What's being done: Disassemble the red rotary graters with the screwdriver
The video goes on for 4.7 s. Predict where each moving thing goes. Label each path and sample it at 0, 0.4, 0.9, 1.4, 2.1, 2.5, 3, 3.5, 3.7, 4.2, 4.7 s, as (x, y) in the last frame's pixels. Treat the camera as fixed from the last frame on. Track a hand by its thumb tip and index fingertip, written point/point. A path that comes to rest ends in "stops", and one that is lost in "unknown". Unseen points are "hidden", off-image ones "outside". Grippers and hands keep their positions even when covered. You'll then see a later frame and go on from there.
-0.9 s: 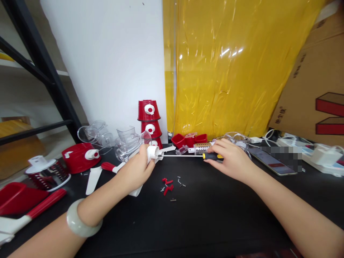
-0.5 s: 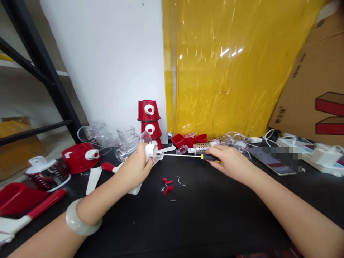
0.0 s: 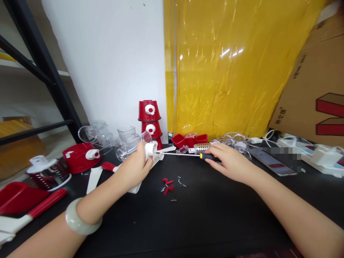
black and yellow screwdriver: (201, 156) (203, 156) (205, 155) (206, 149) (176, 152) (176, 156) (170, 161) (168, 183) (168, 176) (169, 168) (170, 162)
white crank handle with red grip: (144, 163) (144, 165) (145, 165) (156, 169) (154, 168) (156, 169) (156, 170) (149, 180) (149, 177) (155, 176) (154, 175)
left hand: (152, 156)/(148, 152) (153, 157)/(149, 154) (153, 158)/(151, 152) (160, 167)/(165, 153) (162, 163)/(161, 151) (163, 165)/(161, 153) (163, 164)/(163, 155) (168, 171)/(170, 165) (167, 170)/(169, 163) (165, 166)/(166, 155) (164, 163)/(168, 158)
right hand: (209, 160)/(207, 156) (213, 158)/(206, 153) (215, 157)/(210, 155) (200, 158)/(206, 162) (167, 161)/(169, 160) (170, 161)/(171, 163) (173, 163)/(170, 162) (172, 169)/(171, 169) (171, 168)/(170, 165) (174, 164)/(170, 163) (173, 163)/(170, 162)

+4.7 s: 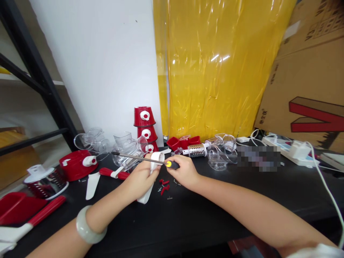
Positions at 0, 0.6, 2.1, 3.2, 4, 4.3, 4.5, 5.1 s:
black and yellow screwdriver: (165, 163) (171, 169) (190, 141) (190, 141) (190, 142) (189, 142) (188, 144) (185, 148)
white crank handle with red grip: (151, 176) (142, 180) (138, 164) (139, 165) (139, 165) (138, 165) (138, 165) (134, 165)
left hand: (160, 165)/(163, 160) (158, 169)/(157, 166) (149, 151)/(145, 144) (149, 152)/(145, 147) (149, 152)/(145, 149) (148, 152)/(145, 149) (147, 153)/(144, 149) (145, 153)/(142, 151)
right hand: (168, 165)/(165, 164) (175, 178)/(179, 177) (200, 142)/(192, 137) (200, 142)/(191, 137) (200, 143)/(191, 137) (200, 142)/(190, 138) (197, 146)/(189, 139) (195, 150)/(192, 145)

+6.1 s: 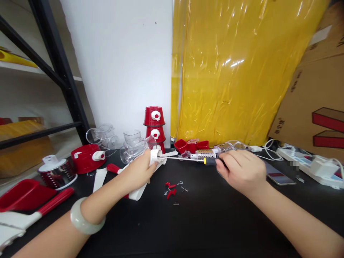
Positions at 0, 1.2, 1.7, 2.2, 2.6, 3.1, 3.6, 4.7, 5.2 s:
black and yellow screwdriver: (204, 161) (205, 164) (203, 152) (200, 163) (201, 154) (202, 160) (203, 162) (204, 154) (203, 154)
left hand: (158, 161)/(154, 162) (155, 160)/(152, 160) (156, 161)/(152, 162) (155, 161)/(151, 162) (156, 160)/(151, 162) (156, 162)/(151, 164) (159, 162)/(152, 165) (163, 162)/(159, 157) (163, 162)/(159, 157)
right hand: (215, 160)/(222, 162) (208, 157)/(213, 170) (206, 151)/(211, 149) (204, 158)/(206, 168) (207, 157)/(209, 156) (207, 163)/(207, 160) (207, 166)/(209, 160) (223, 156)/(222, 151) (228, 163)/(227, 148)

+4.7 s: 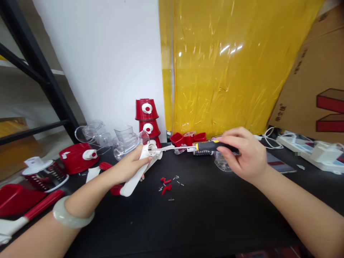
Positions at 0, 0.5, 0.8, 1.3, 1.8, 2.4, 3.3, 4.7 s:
left hand: (155, 158)/(152, 153) (155, 158)/(151, 153) (155, 159)/(151, 155) (155, 160)/(151, 157) (158, 164)/(153, 161) stops
right hand: (218, 148)/(217, 143) (223, 156)/(222, 139) (225, 154)/(225, 141) (221, 152)/(227, 139) (230, 152)/(225, 141) (238, 160)/(232, 142) (233, 155)/(238, 135) (240, 153)/(229, 135)

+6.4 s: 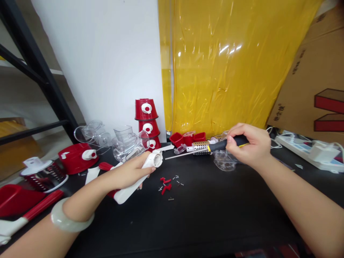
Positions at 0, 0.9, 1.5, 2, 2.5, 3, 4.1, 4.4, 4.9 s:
black and yellow screwdriver: (209, 148) (194, 154) (193, 166) hidden hidden hidden (200, 173) stops
white crank handle with red grip: (138, 178) (146, 179) (146, 182) (145, 180) (144, 179) (143, 180) (145, 185) stops
left hand: (157, 168)/(157, 162) (160, 168)/(160, 167) (163, 172)/(161, 169) (160, 172)/(162, 167) (157, 170)/(159, 169) (157, 171)/(160, 167) (158, 174)/(164, 170) stops
right hand: (227, 140)/(230, 142) (198, 149)/(203, 148) (198, 171)/(202, 167) (165, 164)/(164, 165) (161, 163)/(163, 163) (161, 164)/(163, 165) (165, 168)/(163, 171) stops

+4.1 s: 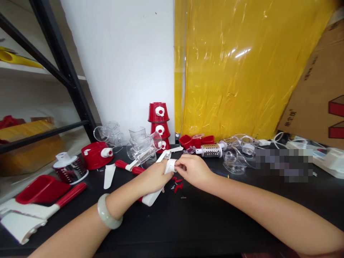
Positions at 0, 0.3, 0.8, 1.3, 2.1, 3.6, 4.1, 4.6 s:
white crank handle with red grip: (160, 181) (160, 182) (160, 182) (160, 181) (160, 182) (165, 177) stops
left hand: (172, 172)/(177, 169) (173, 173)/(176, 169) (174, 173)/(176, 170) (174, 172)/(177, 169) (174, 174)/(179, 171) (176, 168)/(171, 165) stops

